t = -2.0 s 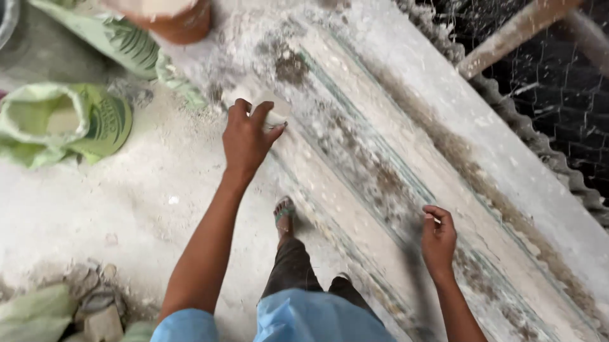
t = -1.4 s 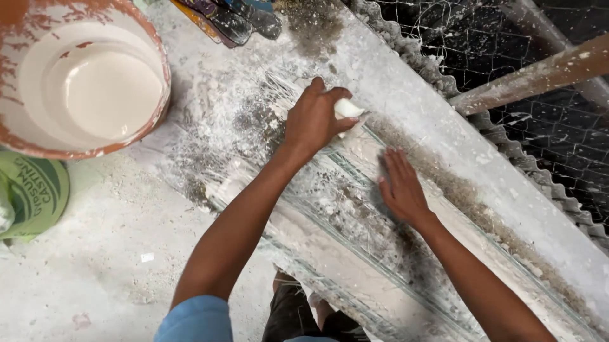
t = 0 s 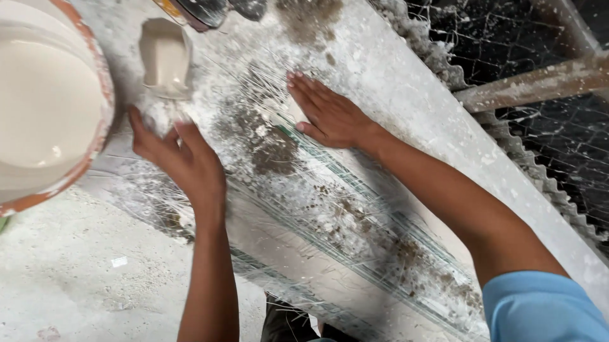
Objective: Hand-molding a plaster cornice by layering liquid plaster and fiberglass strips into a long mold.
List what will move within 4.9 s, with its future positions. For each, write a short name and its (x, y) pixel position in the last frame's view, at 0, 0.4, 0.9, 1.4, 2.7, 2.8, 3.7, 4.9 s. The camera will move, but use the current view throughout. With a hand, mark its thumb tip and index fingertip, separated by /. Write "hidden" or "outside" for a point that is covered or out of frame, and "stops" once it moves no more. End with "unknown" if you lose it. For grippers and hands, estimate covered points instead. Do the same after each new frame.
left hand: (183, 124)/(134, 111) (336, 326)/(320, 310) outside outside outside outside outside outside
right hand: (296, 124)/(291, 83) (398, 222)/(391, 183) (510, 323)/(500, 289) outside outside outside outside (437, 311)/(453, 287)

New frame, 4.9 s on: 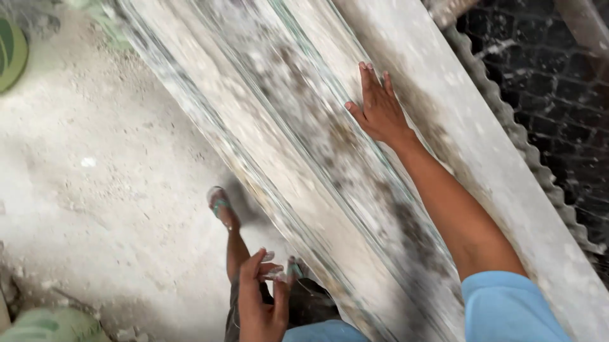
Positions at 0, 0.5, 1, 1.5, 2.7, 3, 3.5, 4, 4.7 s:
left hand: (279, 275)/(262, 248) (202, 147)/(190, 131) (193, 117)/(183, 102) (198, 111)/(188, 90) (179, 127)/(164, 107) (194, 217)/(173, 192) outside outside outside
right hand: (346, 104)/(365, 64) outside outside outside (195, 36)/(202, 4) (247, 130)/(251, 93) outside/(387, 317) outside outside

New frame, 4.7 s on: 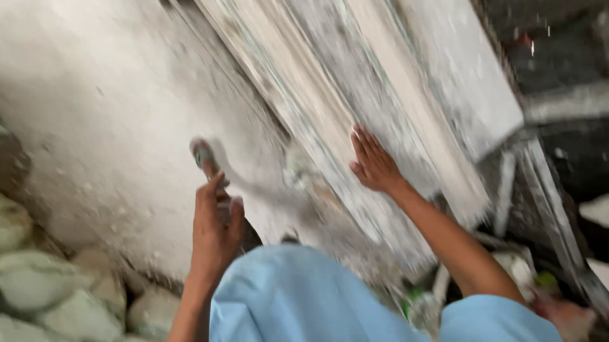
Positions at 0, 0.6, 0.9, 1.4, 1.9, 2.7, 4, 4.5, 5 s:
left hand: (240, 198)/(224, 171) (366, 272)/(363, 246) (363, 266)/(360, 242) (359, 264)/(353, 238) (281, 217)/(267, 192) outside unknown
right hand: (353, 158)/(356, 129) (399, 227)/(407, 204) (356, 173)/(366, 149) (385, 209)/(395, 186) (293, 91)/(307, 53) outside unknown

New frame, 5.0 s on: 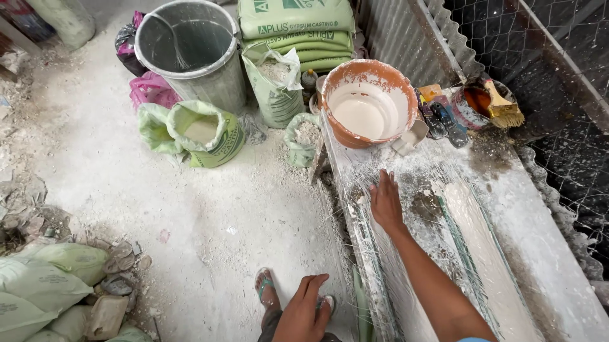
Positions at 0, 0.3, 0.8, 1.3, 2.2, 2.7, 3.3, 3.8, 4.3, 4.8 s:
left hand: (325, 304)/(325, 276) (294, 296)/(293, 271) (294, 285)/(294, 259) (304, 272)/(304, 247) (315, 291)/(314, 266) (323, 305)/(323, 278) (317, 308)/(316, 282) (321, 309)/(322, 284) (333, 273)/(335, 251) (355, 163)/(366, 152)
right hand: (372, 184)/(383, 168) (386, 160)/(375, 178) (376, 178)/(371, 183) (346, 205)/(356, 182) (380, 259)/(394, 234) (362, 204)/(372, 184) (396, 189)/(388, 204) (370, 224)/(383, 206) (358, 216)/(374, 198) (355, 200)/(370, 185)

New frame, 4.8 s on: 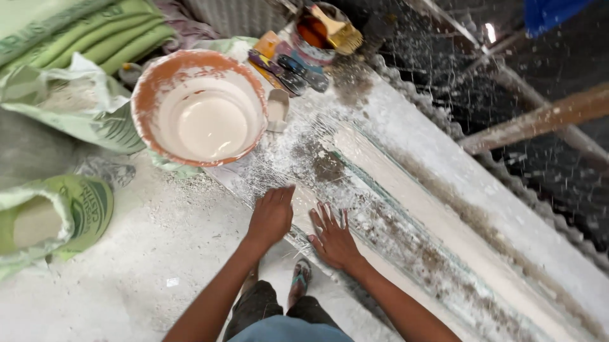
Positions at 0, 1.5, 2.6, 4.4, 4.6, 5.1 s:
left hand: (287, 207)/(291, 186) (283, 179)/(314, 194) (408, 299)/(424, 310) outside outside outside
right hand: (310, 237)/(315, 209) (343, 260)/(366, 253) outside outside outside outside

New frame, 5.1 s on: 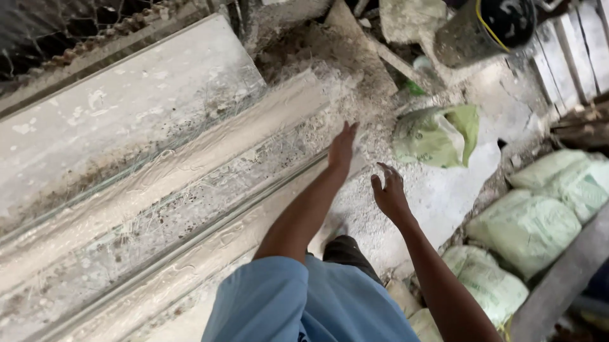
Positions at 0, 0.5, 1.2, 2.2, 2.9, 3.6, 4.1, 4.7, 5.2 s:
left hand: (336, 143)/(355, 130) (363, 143)/(387, 128) (369, 155)/(347, 137) (339, 149)/(335, 149) (370, 150)/(353, 136) (373, 144)/(349, 135) (376, 142)/(355, 130) (373, 160)/(366, 147) (350, 165)/(326, 163)
right hand: (373, 175)/(378, 162) (385, 121)/(386, 123) (348, 121)/(348, 124) (354, 148)/(342, 141) (356, 135)/(351, 123) (364, 135)/(356, 127) (372, 119)/(367, 110) (363, 123)/(353, 115) (345, 143)/(318, 135)

